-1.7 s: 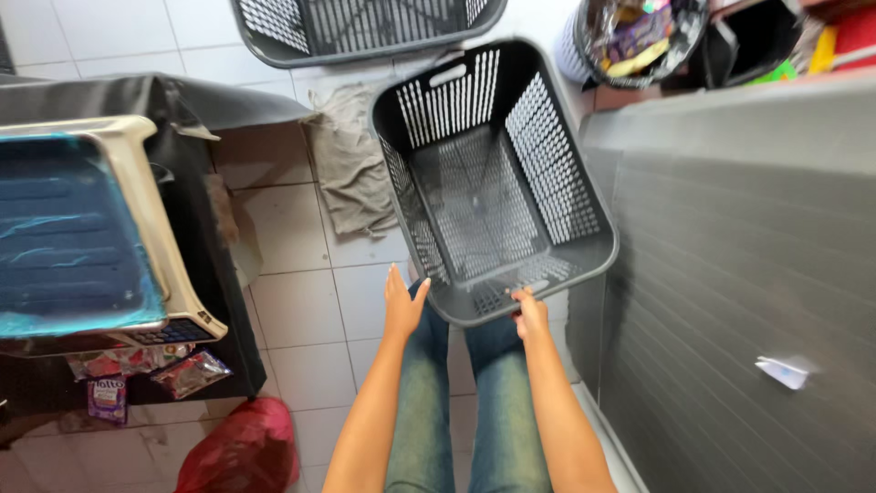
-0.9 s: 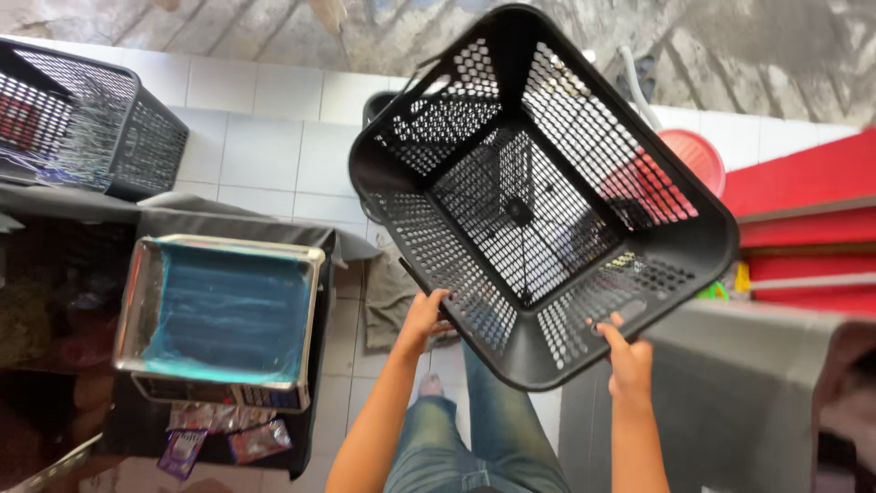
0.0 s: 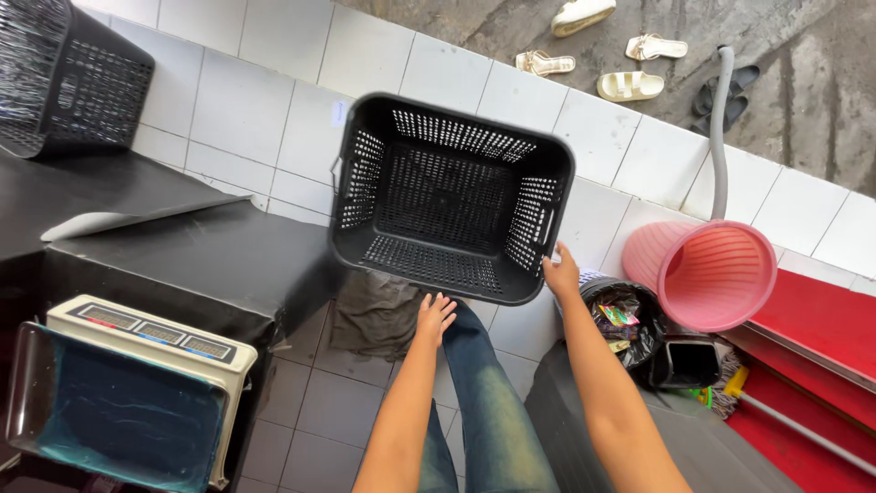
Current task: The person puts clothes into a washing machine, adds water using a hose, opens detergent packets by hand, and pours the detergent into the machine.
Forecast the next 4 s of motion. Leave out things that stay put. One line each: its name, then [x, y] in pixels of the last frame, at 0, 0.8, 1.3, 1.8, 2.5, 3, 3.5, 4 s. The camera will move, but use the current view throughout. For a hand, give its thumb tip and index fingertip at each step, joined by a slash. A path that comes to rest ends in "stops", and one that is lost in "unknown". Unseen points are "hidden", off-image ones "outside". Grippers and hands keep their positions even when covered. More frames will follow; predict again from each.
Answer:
black perforated laundry basket: [452, 200] [576, 281] stops
left hand: [440, 290]/[429, 288] [472, 342]/[479, 332] [482, 410]/[490, 380] outside outside outside outside outside
right hand: [542, 252]/[560, 234] [528, 355]/[533, 336] [565, 476]/[571, 448] outside outside outside outside outside

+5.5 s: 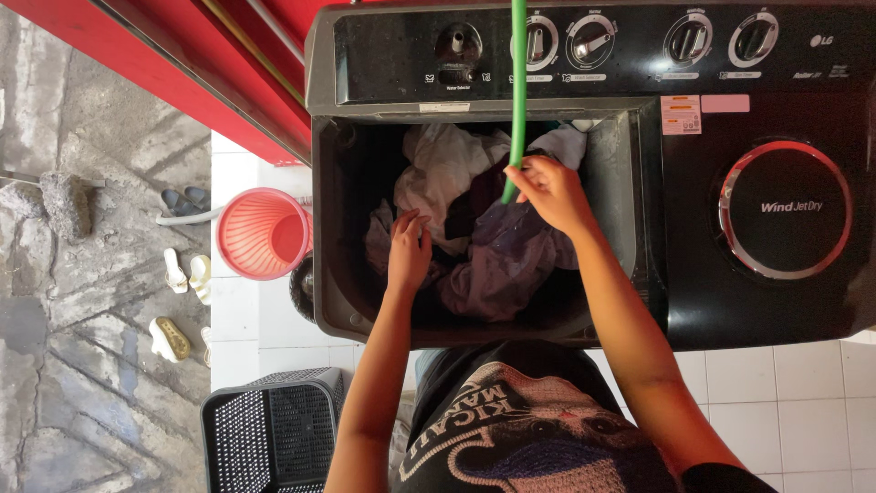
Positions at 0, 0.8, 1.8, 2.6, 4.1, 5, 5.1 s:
green water hose: [519, 99] [509, 71] [501, 66] stops
white garment: [438, 175] [438, 175] [444, 199] [435, 202] [437, 244] [454, 248] [451, 245]
left hand: [425, 230]/[427, 218] [421, 230]/[417, 212] [421, 257]/[424, 235] [436, 257]/[419, 237] [417, 259]/[419, 222] [427, 218]/[401, 181] [430, 231]/[395, 198]
right hand: [509, 174]/[511, 168] [487, 152]/[488, 141] [479, 206]/[492, 165] [482, 232]/[475, 200] [444, 238]/[435, 206] [536, 253]/[551, 238] [513, 228]/[520, 213]

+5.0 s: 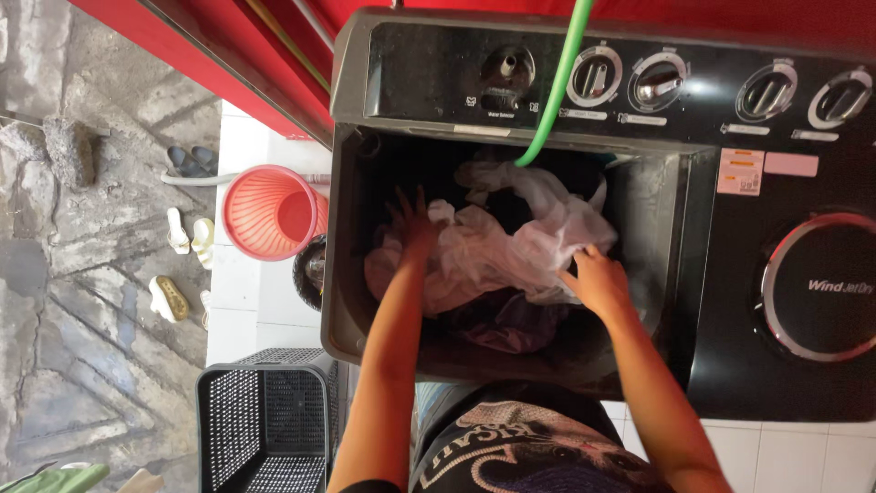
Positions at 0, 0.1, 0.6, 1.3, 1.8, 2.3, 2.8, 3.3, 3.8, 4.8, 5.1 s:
green water hose: [563, 82] [563, 82] [563, 82] [563, 82] [563, 82] [563, 82] [563, 82] [563, 82] [563, 82] [594, 124] [602, 149]
white garment: [472, 253] [470, 250] [457, 267] [466, 245] [467, 226] [443, 227] [423, 213] [429, 235] [427, 224] [413, 218] [417, 207]
lavender garment: [509, 323] [509, 323] [509, 323] [509, 323] [509, 323] [509, 323] [529, 309] [547, 317] [525, 292] stops
dark garment with gold pattern: hidden hidden hidden hidden [483, 286] [483, 286] [502, 272] [555, 247] hidden hidden hidden
left hand: [448, 219]/[424, 178] [449, 232]/[416, 194] [443, 239]/[394, 208] [429, 215]/[410, 168] [438, 233]/[438, 214] [439, 236]/[431, 202] [453, 257]/[458, 207] [528, 276]/[522, 211] [426, 293]/[416, 255] [484, 238]/[485, 202] [478, 260]/[483, 231]
right hand: [560, 273]/[578, 258] [540, 246]/[550, 230] [437, 224]/[440, 210] [489, 215]/[500, 164] [555, 221]/[557, 209] [483, 250]/[490, 204] [526, 253]/[534, 220] [579, 228]/[592, 194] [539, 261]/[545, 224] [564, 213]/[565, 210] [566, 228]/[565, 218]

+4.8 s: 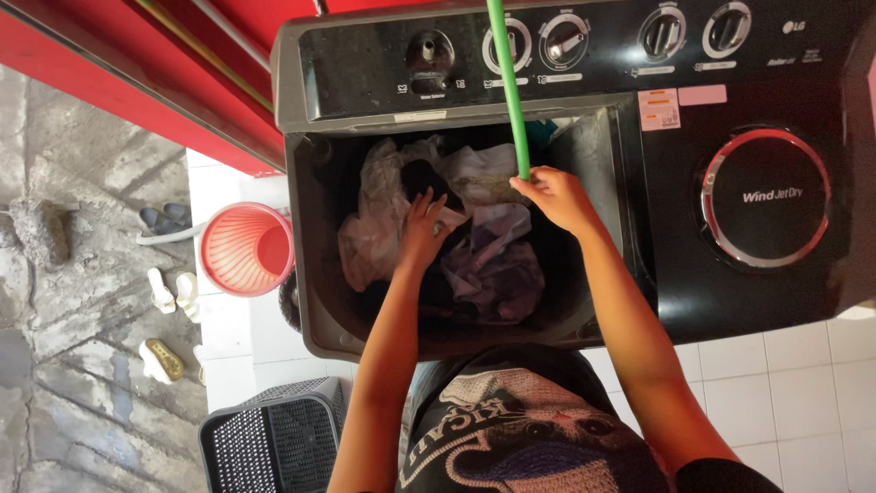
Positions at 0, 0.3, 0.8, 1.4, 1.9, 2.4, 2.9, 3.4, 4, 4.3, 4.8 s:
green water hose: [511, 88] [515, 103] [466, 98] [502, 80] [503, 97] [482, 75] [520, 62] [518, 61] [517, 65] [508, 71] [518, 96]
white garment: [381, 219] [386, 212] [384, 202] [379, 207] stops
left hand: [451, 228]/[445, 193] [453, 253]/[453, 225] [406, 214]/[404, 199] [402, 204]/[404, 190] [426, 206]/[428, 195] [413, 204]/[415, 191] [420, 207]/[420, 196] [423, 206]/[424, 195] [425, 208]/[425, 197] [425, 209]/[426, 198] [433, 210]/[433, 199]
right hand: [514, 184]/[516, 183] [515, 195]/[514, 187] [439, 192]/[439, 182] [497, 176]/[501, 175] [487, 203]/[487, 201] [461, 182]/[466, 183] [507, 140]/[510, 136] [502, 143]/[507, 138] [504, 146]/[508, 141] [495, 153]/[498, 151] [511, 173]/[515, 173]

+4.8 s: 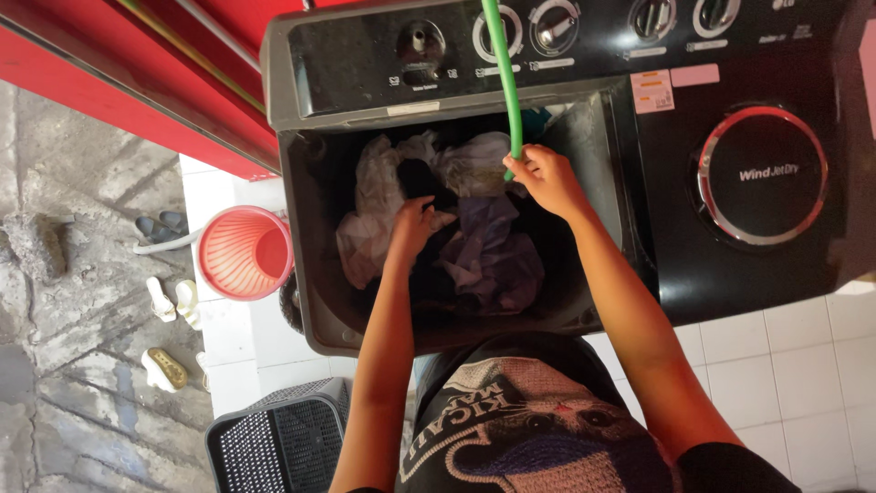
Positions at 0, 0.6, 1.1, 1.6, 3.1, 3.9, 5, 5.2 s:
green water hose: [509, 85] [515, 118] [466, 128] [517, 114] [470, 38] outside stops
black and silver timer knob: [497, 33] [497, 33] [497, 33] [497, 33] [497, 33] outside stops
left hand: [431, 207]/[430, 196] [436, 228]/[436, 212] [385, 227]/[386, 217] [417, 229]/[421, 221] [438, 207]/[443, 195] [529, 3]/outside outside outside
right hand: [507, 164]/[511, 164] [518, 192]/[519, 192] [451, 208]/[446, 209] [521, 191]/[525, 187] [483, 177]/[483, 155] outside outside outside

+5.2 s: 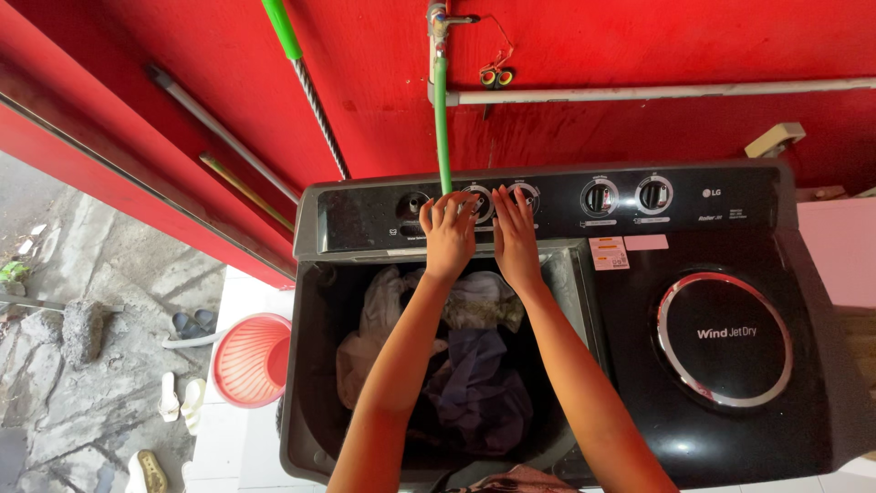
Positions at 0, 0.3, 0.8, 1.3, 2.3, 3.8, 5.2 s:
green water hose: [442, 140] [442, 140] [442, 140] [442, 140] [442, 140] [442, 252] [457, 255]
black and silver timer knob: [475, 205] [476, 202] [474, 203] [473, 203] [473, 225] stops
left hand: [472, 216]/[474, 196] [472, 214]/[474, 196] [463, 214]/[474, 196] [458, 215]/[474, 199] [416, 310]/[421, 294] [389, 352]/[397, 336] [390, 355]/[400, 339]
right hand: [495, 222]/[494, 193] [495, 220]/[495, 190] [494, 220]/[497, 188] [493, 221]/[495, 190] [483, 295]/[479, 280] [432, 321]/[433, 316] [451, 317]/[457, 310]

